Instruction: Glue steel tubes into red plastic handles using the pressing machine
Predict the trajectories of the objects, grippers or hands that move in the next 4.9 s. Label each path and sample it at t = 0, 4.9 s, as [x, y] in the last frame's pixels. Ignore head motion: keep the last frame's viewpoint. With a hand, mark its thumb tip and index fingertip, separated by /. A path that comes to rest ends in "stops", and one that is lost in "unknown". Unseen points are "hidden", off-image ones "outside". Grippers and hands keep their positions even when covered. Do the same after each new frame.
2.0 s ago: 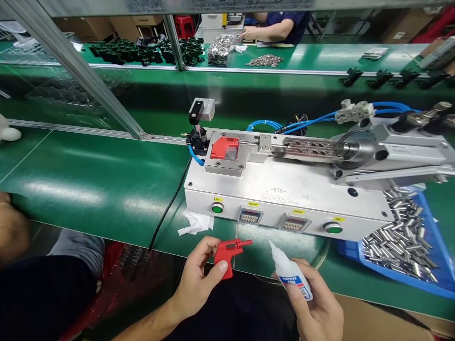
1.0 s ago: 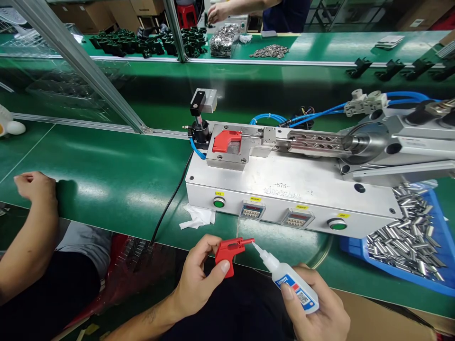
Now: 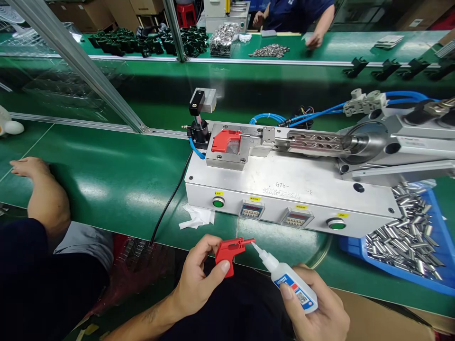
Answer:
white glue bottle: [290, 283] [267, 266]
red plastic handle: [225, 140] [275, 137]
red plastic handle: [229, 254] [207, 201]
left hand: [226, 257]/[225, 248] [172, 192]/[168, 178]
right hand: [282, 276]/[282, 282] [286, 130]/[281, 135]

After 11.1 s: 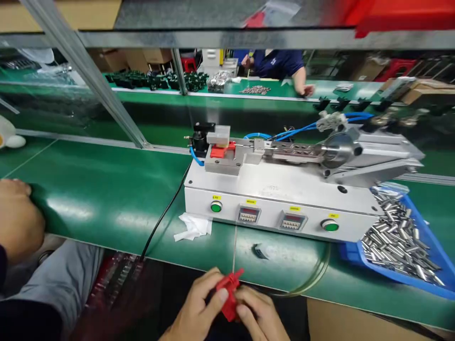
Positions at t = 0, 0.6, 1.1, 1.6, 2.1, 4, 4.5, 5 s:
white glue bottle: [262, 251] [264, 273] [274, 290] [275, 290] [273, 289] [275, 263] stops
red plastic handle: [229, 292] [217, 275] [223, 288] [224, 289] [224, 289] hidden [210, 250] [208, 242]
left hand: [229, 290]/[234, 297] [217, 273]/[221, 276] [222, 292]/[218, 300] stops
right hand: [240, 308]/[231, 310] [257, 273]/[256, 267] [267, 282]/[264, 287] [265, 283]/[266, 291] [263, 280]/[264, 290] [393, 246]/[378, 241] [382, 226]/[381, 234] [280, 158]/[282, 158]

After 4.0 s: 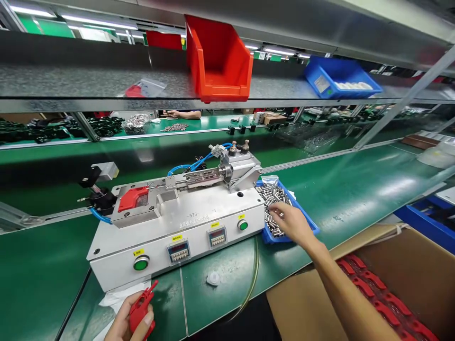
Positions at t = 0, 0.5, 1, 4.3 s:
red plastic handle: [132, 198] [132, 198] [132, 198] [176, 202]
red plastic handle: hidden [147, 305] [141, 298] [134, 298]
right hand: [271, 213]/[266, 213] [266, 202]/[267, 207] [166, 187]/[176, 183] [183, 191]/[183, 195]

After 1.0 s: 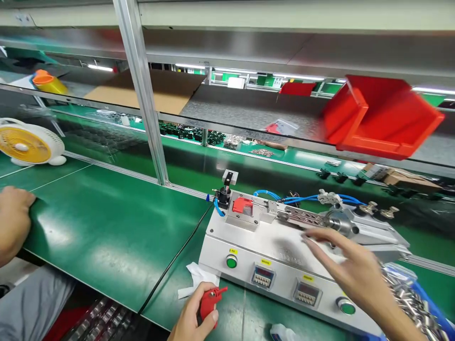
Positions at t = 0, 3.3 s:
red plastic handle: [242, 205] [279, 241]
left hand: [217, 306]/[217, 290] [218, 292]/[217, 284]
right hand: [290, 228]/[290, 225] [288, 235]/[283, 237]

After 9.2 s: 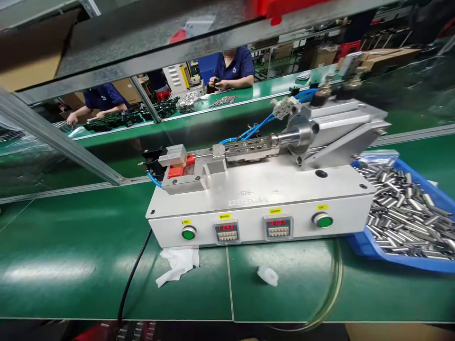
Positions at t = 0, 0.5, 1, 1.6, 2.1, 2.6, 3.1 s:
white glue bottle: [268, 276] [268, 276] [271, 276] [283, 318] [280, 333] stops
red plastic handle: hidden hidden [203, 292] [201, 323] [200, 328] stops

